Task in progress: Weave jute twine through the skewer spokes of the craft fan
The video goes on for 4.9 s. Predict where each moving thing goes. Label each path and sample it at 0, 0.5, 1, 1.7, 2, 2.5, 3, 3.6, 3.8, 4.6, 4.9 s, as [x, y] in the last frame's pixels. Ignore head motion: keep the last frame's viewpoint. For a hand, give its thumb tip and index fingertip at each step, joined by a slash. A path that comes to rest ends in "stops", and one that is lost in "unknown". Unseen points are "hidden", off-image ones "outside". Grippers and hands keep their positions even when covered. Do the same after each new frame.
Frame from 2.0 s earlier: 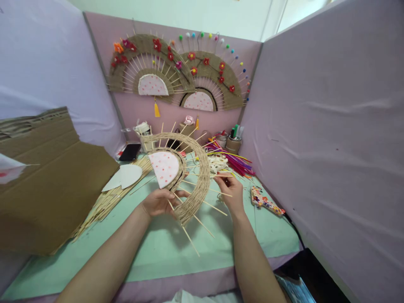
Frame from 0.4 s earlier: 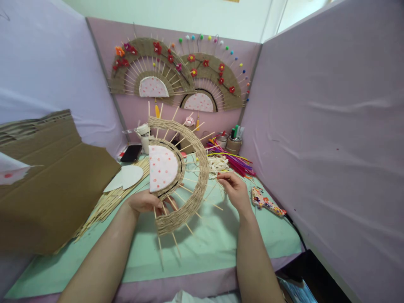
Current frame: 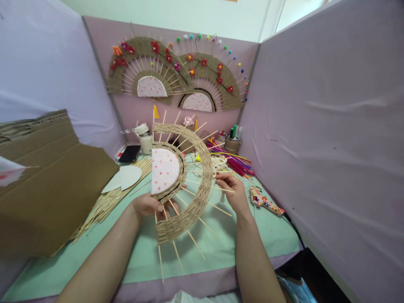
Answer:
half-woven semicircular craft fan: [181, 174] [186, 177] [181, 181] [163, 187] [166, 190] [165, 190] [164, 188] [170, 194] [171, 195] [172, 197] [173, 200]
jute twine strand: [217, 180] [222, 190] [222, 193] [205, 193] [209, 190] [217, 194] [217, 191] [215, 194] [212, 189] [220, 186] [223, 185]
left hand: [161, 211]/[184, 188] [166, 208]/[186, 192] [166, 177]/[176, 174] [149, 187]/[157, 179] [151, 190]/[159, 182] [148, 189]/[157, 183] [148, 187]/[157, 180] [154, 194]/[164, 185] [154, 195]/[164, 186] [154, 198]/[164, 187] [155, 199]/[166, 190]
right hand: [216, 180]/[217, 178] [223, 177]/[224, 172] [217, 179]/[218, 177] [205, 191]/[204, 190] [208, 186]/[210, 186] [212, 183]/[210, 183] [218, 180]/[212, 182] [209, 183]/[208, 186] [209, 183]/[209, 186] [224, 175]/[224, 176] [227, 174]/[227, 174]

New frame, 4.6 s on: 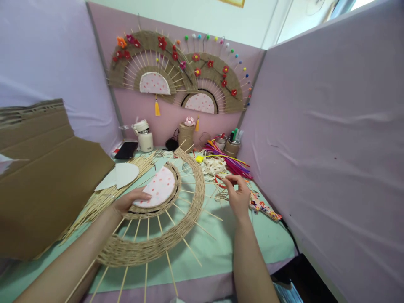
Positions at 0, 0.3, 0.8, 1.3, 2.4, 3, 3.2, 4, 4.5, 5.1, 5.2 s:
half-woven semicircular craft fan: [170, 199] [172, 201] [173, 200] [165, 192] [172, 203] [173, 202] [172, 202] [174, 209] [173, 213] [176, 216] [176, 216]
jute twine strand: [221, 189] [223, 189] [217, 181] [204, 163] [218, 159] [210, 159] [206, 160] [201, 156] [200, 153] [207, 155] [207, 156]
left hand: [152, 198]/[162, 188] [153, 200]/[165, 191] [154, 198]/[166, 190] [147, 190]/[161, 181] [154, 201]/[166, 193] [153, 202]/[165, 192] [153, 201]/[165, 191] [172, 171]/[175, 163] [186, 155]/[183, 148] [186, 162]/[189, 155] [186, 162]/[189, 155]
right hand: [225, 179]/[225, 179] [229, 178]/[228, 177] [213, 171]/[214, 173] [193, 154]/[195, 155] [221, 150]/[220, 148] [209, 150]/[209, 149] [203, 152]/[203, 151] [197, 153]/[196, 150] [197, 153]/[197, 151] [207, 148]/[206, 151] [208, 147]/[207, 151]

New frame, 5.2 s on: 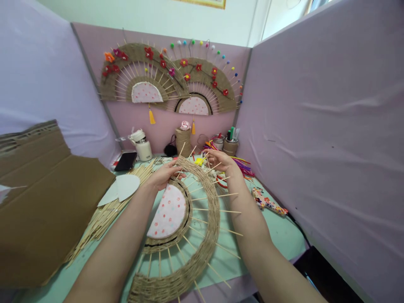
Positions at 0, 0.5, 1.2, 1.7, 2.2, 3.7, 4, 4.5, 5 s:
jute twine strand: [206, 158] [203, 154] [196, 146] [190, 145] [181, 150] [173, 146] [171, 146] [186, 143] [190, 150]
left hand: [185, 167]/[188, 160] [185, 168]/[186, 163] [185, 168]/[187, 160] [185, 168]/[187, 161] [181, 157]/[185, 158] [181, 154]/[189, 150] [182, 156]/[187, 151] [184, 158]/[187, 157] [182, 157]/[184, 156]
right hand: [206, 150]/[205, 153] [201, 150]/[201, 150] [197, 147]/[193, 142] [192, 148]/[188, 143] [184, 155]/[179, 152] [177, 146]/[168, 145] [175, 146]/[166, 144] [189, 144]/[184, 140] [193, 137]/[189, 146]

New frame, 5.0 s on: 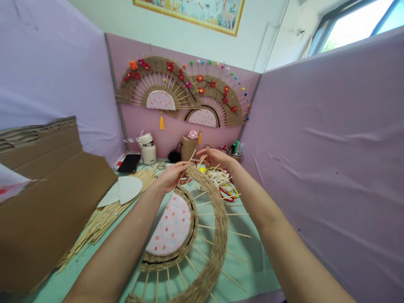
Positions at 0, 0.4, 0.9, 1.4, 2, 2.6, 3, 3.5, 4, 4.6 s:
half-woven semicircular craft fan: [187, 237] [184, 237] [178, 237] [173, 238] [173, 238] [178, 236] stops
jute twine strand: [198, 159] [197, 162] [203, 169] [215, 158] [228, 163] [187, 164] [184, 165] [195, 168] [197, 168] [207, 162]
left hand: [191, 165]/[194, 164] [189, 164]/[188, 163] [182, 160]/[179, 162] [176, 159]/[173, 160] [177, 159]/[173, 161] [181, 160]/[180, 160] [184, 161]/[182, 161] [183, 161]/[181, 159] [186, 161]/[180, 164] [183, 162]/[179, 163]
right hand: [203, 147]/[198, 155] [205, 150]/[197, 159] [204, 177]/[202, 174] [226, 153]/[225, 156] [239, 154]/[235, 160] [193, 164]/[190, 158] [184, 173]/[182, 164] [193, 168]/[193, 170] [195, 173]/[194, 173] [208, 158]/[208, 162]

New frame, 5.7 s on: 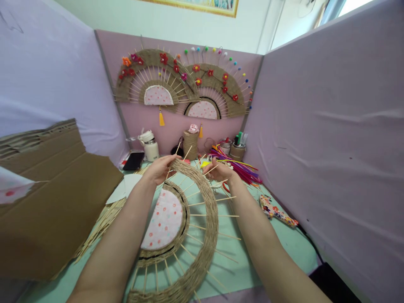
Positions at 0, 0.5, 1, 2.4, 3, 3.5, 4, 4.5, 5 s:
half-woven semicircular craft fan: [179, 230] [178, 230] [173, 233] [171, 234] [172, 238] [167, 226] [166, 226] [167, 224] [166, 222]
jute twine strand: [204, 171] [204, 171] [203, 174] [211, 189] [209, 190] [203, 184] [201, 190] [199, 188] [204, 185]
left hand: [178, 155]/[180, 157] [178, 162]/[177, 159] [169, 158]/[170, 160] [166, 159]/[168, 161] [167, 195]/[169, 192] [161, 190]/[159, 189] [161, 189]/[158, 188] [159, 188]/[157, 187] [158, 187]/[156, 186]
right hand: [209, 155]/[204, 173] [207, 173]/[201, 174] [207, 175]/[203, 176] [213, 180]/[211, 188] [215, 176]/[209, 191] [216, 169]/[202, 182] [208, 181]/[199, 189] [200, 192]/[197, 193] [207, 186]/[204, 186]

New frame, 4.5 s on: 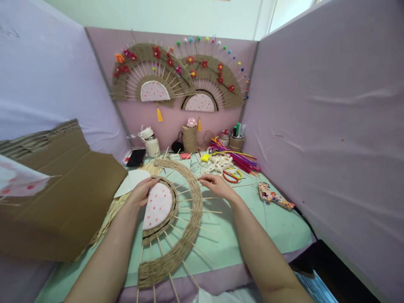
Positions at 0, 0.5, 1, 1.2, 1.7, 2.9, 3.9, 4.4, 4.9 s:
jute twine strand: [199, 178] [204, 175] [203, 177] [203, 183] [202, 183] [212, 182] [218, 189] [203, 187] [202, 192]
left hand: [162, 181]/[159, 179] [160, 180]/[158, 179] [160, 181]/[158, 180] [163, 183]/[161, 183] [191, 180]/[194, 177] [200, 188]/[200, 191] [202, 189]/[202, 192] [202, 188]/[202, 188] [162, 186]/[155, 181]
right hand: [200, 182]/[198, 183] [207, 176]/[204, 176] [206, 179]/[204, 182] [205, 185]/[204, 187] [206, 186]/[204, 188] [223, 166]/[223, 170] [237, 164]/[242, 159] [206, 188]/[202, 189] [207, 192]/[200, 195]

